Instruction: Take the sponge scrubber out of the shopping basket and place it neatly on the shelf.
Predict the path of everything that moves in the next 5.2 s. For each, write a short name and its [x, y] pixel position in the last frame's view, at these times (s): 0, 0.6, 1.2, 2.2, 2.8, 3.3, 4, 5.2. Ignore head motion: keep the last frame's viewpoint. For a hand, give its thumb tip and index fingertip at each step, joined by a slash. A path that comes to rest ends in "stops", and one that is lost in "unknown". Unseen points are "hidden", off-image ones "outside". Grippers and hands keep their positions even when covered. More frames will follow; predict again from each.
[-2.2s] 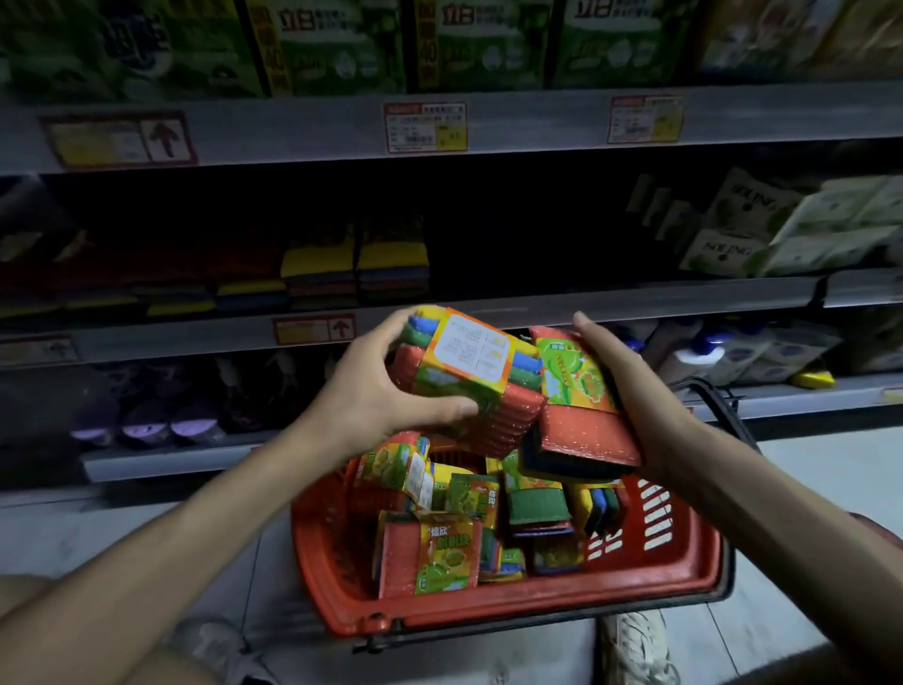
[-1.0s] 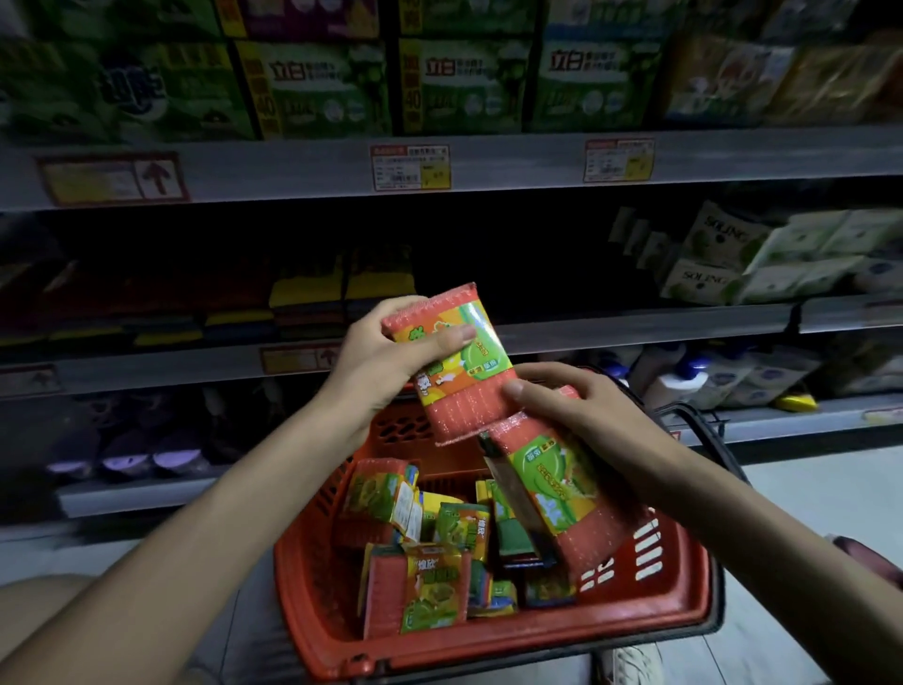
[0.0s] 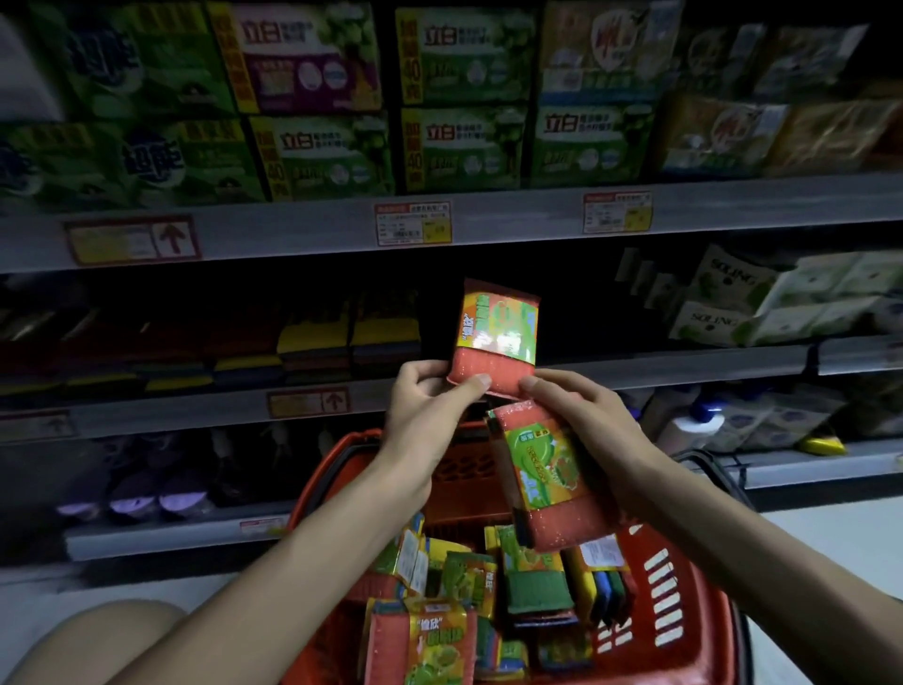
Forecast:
red sponge scrubber pack: [495, 339] [489, 322] [471, 319] [452, 326] stops
red sponge scrubber pack: [547, 472] [523, 465] [511, 445] [505, 439] [507, 441] [531, 442] [571, 405] [538, 336]
left hand: [488, 375]/[457, 364] [479, 358]/[455, 344] [443, 384]/[428, 344] [427, 372]/[422, 349] [424, 373]/[414, 351] [442, 376]/[450, 361] [581, 445]/[524, 354] [522, 354]/[494, 353]
right hand: [523, 382]/[523, 372] [499, 381]/[496, 350] [480, 371]/[494, 336] [473, 361]/[482, 328] [471, 367]/[475, 335] [507, 359]/[512, 344] [591, 319]/[545, 361] [558, 373]/[567, 360]

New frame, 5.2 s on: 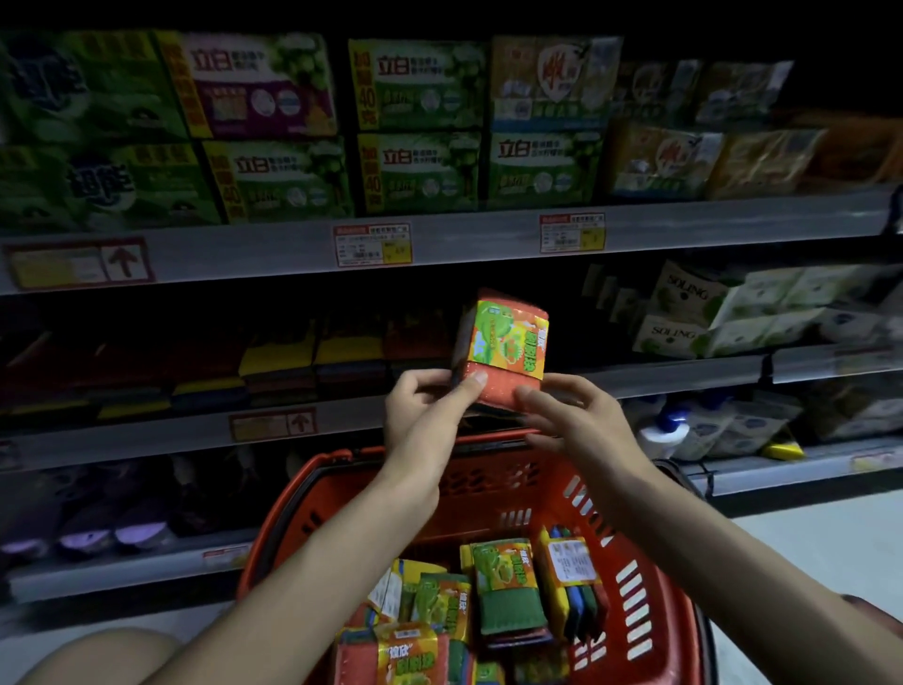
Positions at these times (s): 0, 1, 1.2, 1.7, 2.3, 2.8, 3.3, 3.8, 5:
red sponge scrubber pack: [502, 353] [500, 334] [495, 334] stops
left hand: [484, 372]/[458, 371] [486, 387]/[460, 357] [487, 388]/[462, 358] [478, 381]/[455, 355] [423, 387]/[431, 383] [427, 376]/[426, 379] [428, 373]/[426, 378] [422, 373]/[422, 378] [439, 389]/[442, 389]
right hand: [520, 390]/[530, 376] [521, 390]/[525, 352] [521, 385]/[521, 345] [516, 381]/[518, 338] [516, 357]/[520, 356] [501, 364]/[496, 368] [499, 361]/[494, 367] [500, 362]/[499, 361] [491, 385]/[486, 389]

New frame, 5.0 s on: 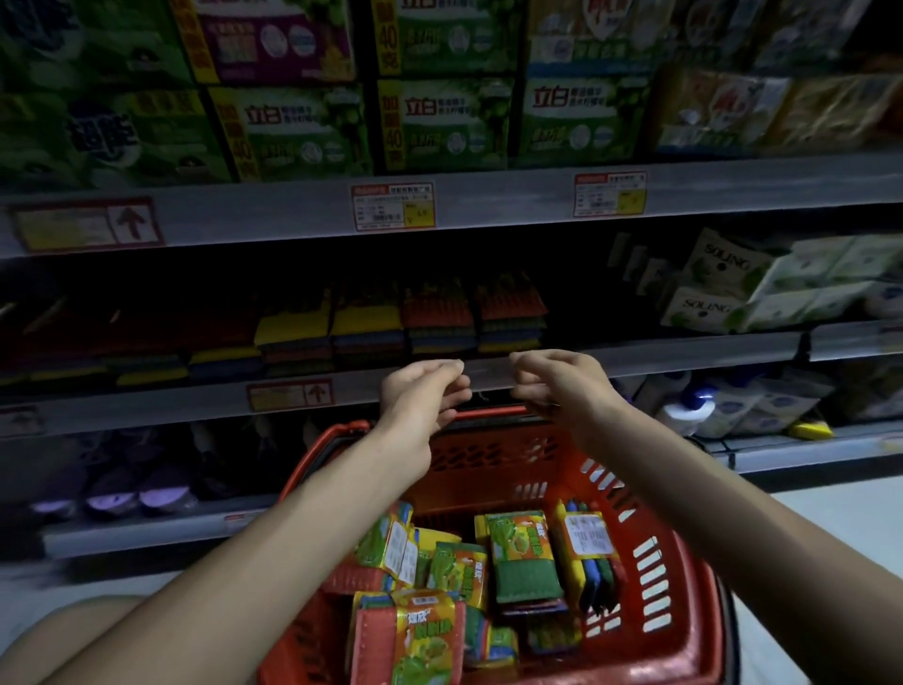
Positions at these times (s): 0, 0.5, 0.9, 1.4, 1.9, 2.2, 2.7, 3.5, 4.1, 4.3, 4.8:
red sponge scrubber pack: [378, 552] [378, 552] [378, 552] [369, 555] [385, 589] [409, 572] [460, 436] [550, 467] [544, 421] [543, 394] [549, 355]
red sponge scrubber pack: [408, 640] [408, 640] [408, 640] [419, 630] [478, 621] [525, 566] [601, 446] [641, 380] [655, 403] [657, 413] [650, 451]
left hand: [459, 363]/[462, 363] [447, 484]/[450, 489] [388, 555]/[393, 508] [395, 545]/[382, 489] [418, 559]/[377, 515] [440, 534]/[394, 492] [452, 395]/[426, 364] [562, 519]/[505, 422] [543, 407]/[517, 391] [519, 383]/[507, 367] [523, 370]/[512, 370]
right hand: [514, 359]/[509, 364] [504, 493]/[503, 494] [414, 640]/[419, 565] [420, 672]/[410, 579] [463, 670]/[443, 561] [507, 596]/[521, 540] [597, 440]/[615, 403] [617, 397]/[686, 359] [652, 376]/[679, 366] [673, 360]/[685, 369] [653, 380]/[651, 390]

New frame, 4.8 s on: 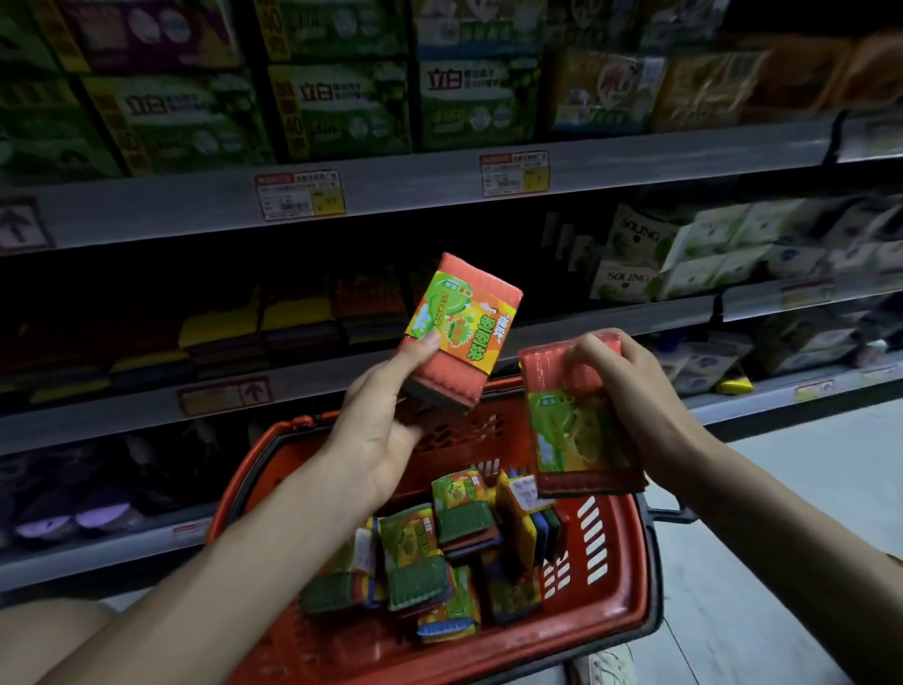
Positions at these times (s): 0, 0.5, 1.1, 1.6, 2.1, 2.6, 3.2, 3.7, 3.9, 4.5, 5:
red sponge scrubber pack: [461, 329] [476, 309] [530, 294] [535, 272] [523, 269] [515, 274] [508, 278] stops
red sponge scrubber pack: [580, 415] [563, 474] [589, 444] [577, 391] [572, 377] [567, 376] [561, 369] [562, 371] [563, 372] [578, 381] [590, 424]
left hand: [438, 345]/[436, 348] [454, 327]/[451, 333] [514, 325]/[489, 321] [525, 307]/[500, 306] [503, 315]/[487, 303] [492, 309]/[514, 322] [488, 301]/[503, 320] [486, 302]/[503, 329] [481, 306]/[498, 318] [476, 328]/[488, 323] [569, 361]/[538, 338]
right hand: [562, 345]/[564, 356] [524, 390]/[508, 355] [557, 367]/[554, 324] [556, 331]/[556, 294] [546, 321]/[554, 288] [536, 314]/[545, 286] [535, 305]/[554, 283] [535, 309]/[554, 287] [535, 309]/[554, 287] [550, 317]/[560, 290] [562, 310]/[544, 311]

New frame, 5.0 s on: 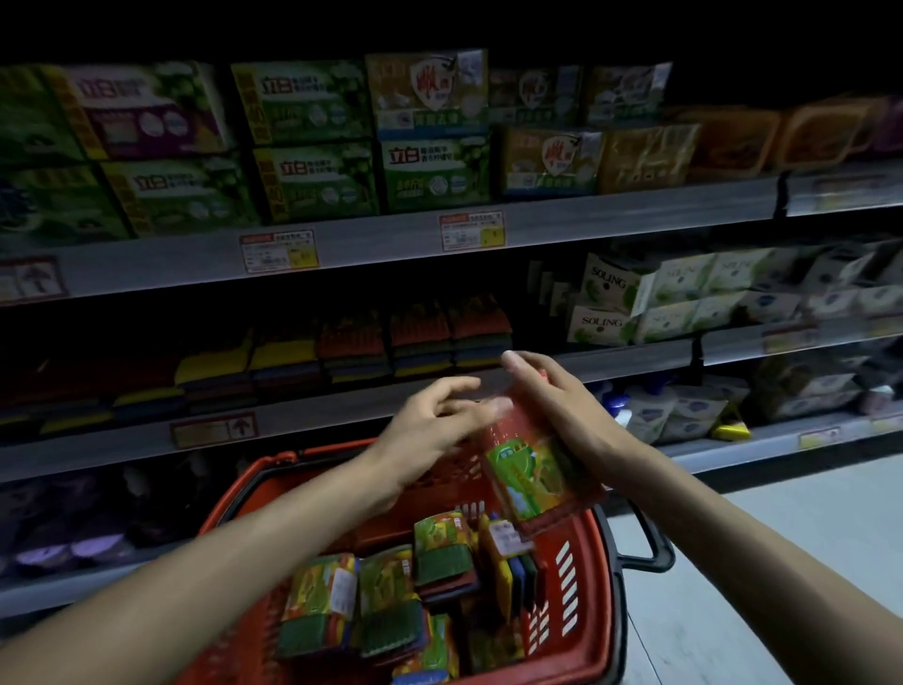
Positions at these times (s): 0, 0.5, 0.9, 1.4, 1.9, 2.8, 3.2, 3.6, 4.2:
red sponge scrubber pack: [533, 463] [492, 457] [438, 365] [450, 385] [460, 391] [511, 370] [553, 323] [561, 310] [549, 306]
left hand: [507, 401]/[492, 380] [466, 431]/[460, 408] [394, 373]/[409, 365] [412, 399]/[408, 352] [429, 413]/[427, 359] [498, 406]/[472, 393] [553, 347]/[517, 350] [554, 326]/[534, 332] [541, 353]/[549, 343]
right hand: [506, 354]/[502, 354] [477, 363]/[470, 371] [455, 368]/[462, 367] [465, 393]/[460, 355] [486, 393]/[469, 360] [548, 360]/[561, 357] [589, 378]/[583, 342] [588, 375]/[577, 335] [575, 359]/[569, 325]

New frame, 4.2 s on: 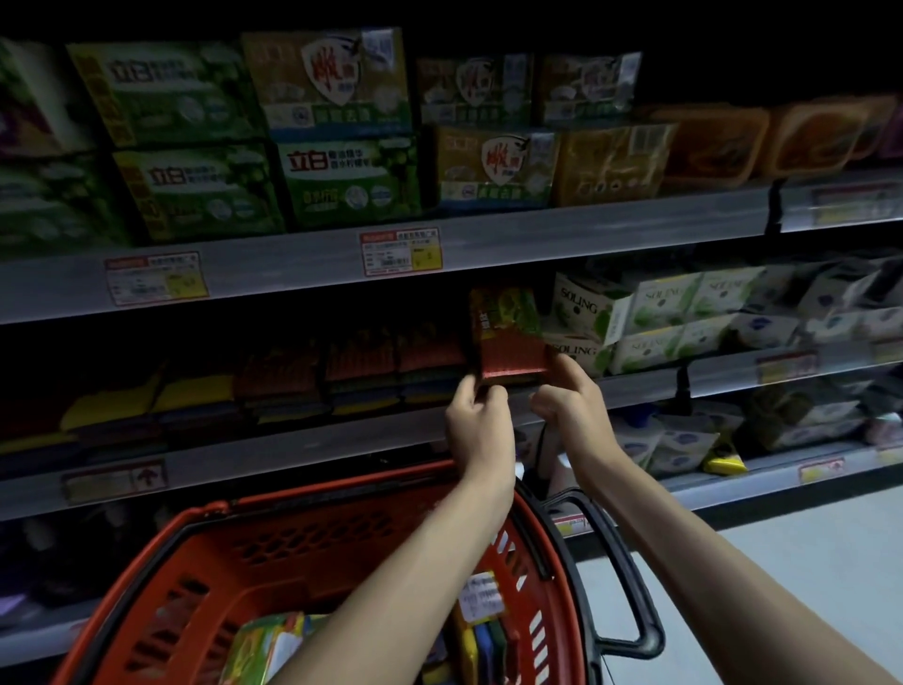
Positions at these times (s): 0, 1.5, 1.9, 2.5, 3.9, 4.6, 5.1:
red sponge scrubber pack: [508, 335] [498, 352] [500, 354] stops
red shopping basket: [339, 624] [339, 624] [339, 624] [339, 624] [334, 672] [434, 647] [456, 644]
left hand: [496, 391]/[505, 380] [477, 397]/[464, 372] [485, 394]/[470, 372] [404, 452]/[411, 434] outside/[215, 651] outside/[278, 630] outside/[338, 604]
right hand: [534, 401]/[529, 358] [526, 396]/[541, 354] [527, 398]/[539, 354] [480, 463]/[488, 384] outside/[476, 630] outside/[571, 642] outside/[563, 633]

